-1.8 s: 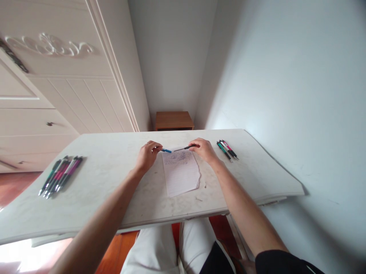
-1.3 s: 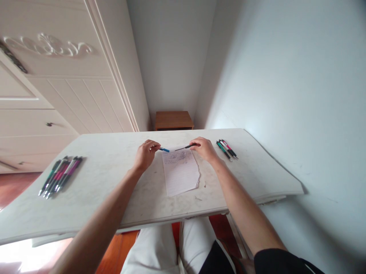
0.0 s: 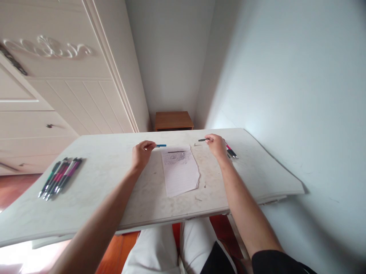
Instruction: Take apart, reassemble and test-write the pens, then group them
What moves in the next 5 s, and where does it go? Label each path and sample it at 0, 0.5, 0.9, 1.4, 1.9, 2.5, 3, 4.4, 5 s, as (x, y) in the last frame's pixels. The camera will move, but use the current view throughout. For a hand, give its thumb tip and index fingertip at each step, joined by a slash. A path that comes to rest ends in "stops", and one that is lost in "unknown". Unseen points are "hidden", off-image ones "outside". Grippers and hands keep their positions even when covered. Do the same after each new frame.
left hand: (155, 144)/(155, 145) (156, 150)/(157, 148) (156, 149)/(157, 147) (169, 152)/(169, 149) (170, 152)/(170, 153) (167, 151)/(168, 153) (149, 146)/(156, 144) (154, 146)/(156, 145) (162, 147)/(164, 145)
right hand: (206, 141)/(203, 138) (202, 147)/(200, 144) (201, 146)/(199, 143) (183, 150)/(181, 150) (182, 150)/(181, 152) (195, 146)/(193, 147) (205, 133)/(203, 138) (181, 154)/(179, 152) (183, 144)/(183, 146)

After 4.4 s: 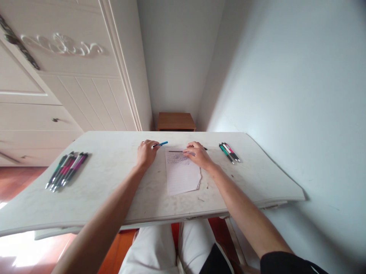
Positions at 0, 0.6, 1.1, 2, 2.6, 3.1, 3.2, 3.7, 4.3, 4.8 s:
blue pen barrel: (161, 144) (170, 145) (173, 146) (177, 149) (176, 149) (172, 145) (169, 146) (166, 146) stops
left hand: (158, 145)/(160, 144) (166, 146)/(168, 144) (172, 147)/(171, 147) (174, 151)/(175, 149) (174, 150)/(174, 149) (169, 147)/(169, 145) (166, 147)/(168, 145) (162, 147)/(164, 146) stops
right hand: (184, 154)/(183, 153) (187, 145)/(187, 147) (185, 147)/(184, 146) (184, 147)/(185, 146) (184, 149)/(185, 146) (187, 152)/(185, 149) (186, 153)/(183, 151) (184, 152)/(183, 153) (184, 152)/(183, 154) (187, 149)/(185, 150)

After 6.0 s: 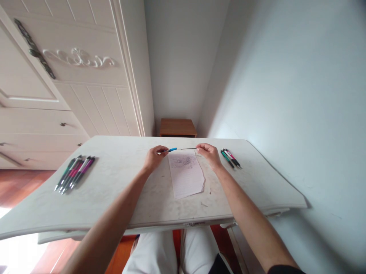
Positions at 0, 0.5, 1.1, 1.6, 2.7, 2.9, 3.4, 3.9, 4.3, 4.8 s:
blue pen barrel: (170, 150) (172, 151) (176, 154) (177, 154) (176, 153) (174, 152) (173, 153) stops
left hand: (168, 152)/(168, 151) (168, 153)/(169, 151) (172, 156)/(174, 154) (174, 156)/(175, 154) (173, 155)/(174, 153) (172, 154)/(173, 152) (168, 155)/(171, 153) stops
right hand: (197, 149)/(196, 148) (197, 149)/(196, 149) (192, 152)/(192, 151) (192, 152)/(192, 151) (194, 150)/(192, 145) (203, 142)/(200, 142) (200, 155)/(199, 157) (197, 153)/(195, 154) stops

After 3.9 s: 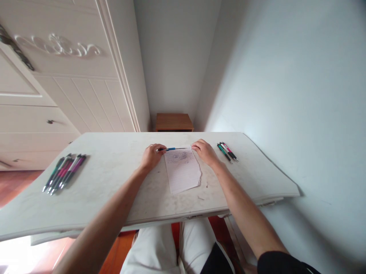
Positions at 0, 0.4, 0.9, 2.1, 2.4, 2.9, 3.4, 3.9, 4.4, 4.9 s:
black pen grip section: hidden hidden hidden hidden hidden (200, 146) (200, 139) (192, 146) (193, 146) (189, 148)
right hand: (193, 147)/(191, 149) (192, 148)/(190, 150) (192, 148)/(190, 150) (189, 150)/(187, 152) (191, 146)/(189, 146) (202, 148)/(202, 146) (203, 141)/(202, 141) (196, 146)/(194, 146) (197, 147)/(195, 146) (193, 148)/(190, 148)

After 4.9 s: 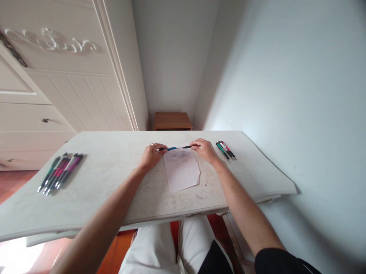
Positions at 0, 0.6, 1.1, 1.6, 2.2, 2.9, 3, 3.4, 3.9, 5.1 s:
left hand: (165, 150)/(168, 149) (169, 150)/(171, 149) (172, 150)/(171, 148) (165, 141)/(165, 151) (170, 146)/(166, 139) (169, 145)/(166, 140) (168, 144)/(167, 147) (171, 149)/(166, 139) stops

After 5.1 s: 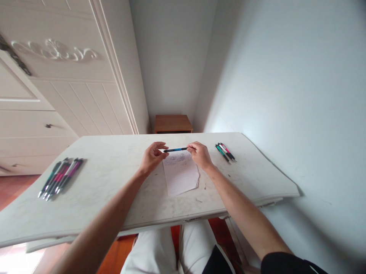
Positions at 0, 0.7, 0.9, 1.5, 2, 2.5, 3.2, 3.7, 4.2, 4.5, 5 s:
small silver pen tip: hidden hidden hidden hidden hidden hidden hidden (196, 148) (196, 148) (189, 146) (189, 146)
left hand: (170, 153)/(166, 145) (171, 153)/(166, 147) (166, 147)/(165, 147) (171, 154)/(168, 147) (170, 150)/(169, 159) (171, 152)/(169, 150) (167, 150)/(167, 148) (163, 145)/(163, 147) stops
right hand: (188, 148)/(186, 150) (188, 148)/(186, 150) (189, 147)/(186, 149) (189, 147)/(186, 148) (189, 147)/(186, 149) (189, 148)/(186, 150) (187, 148)/(185, 150) (202, 139)/(200, 137) (196, 148)/(194, 149) (190, 144)/(190, 145) (190, 144)/(190, 143)

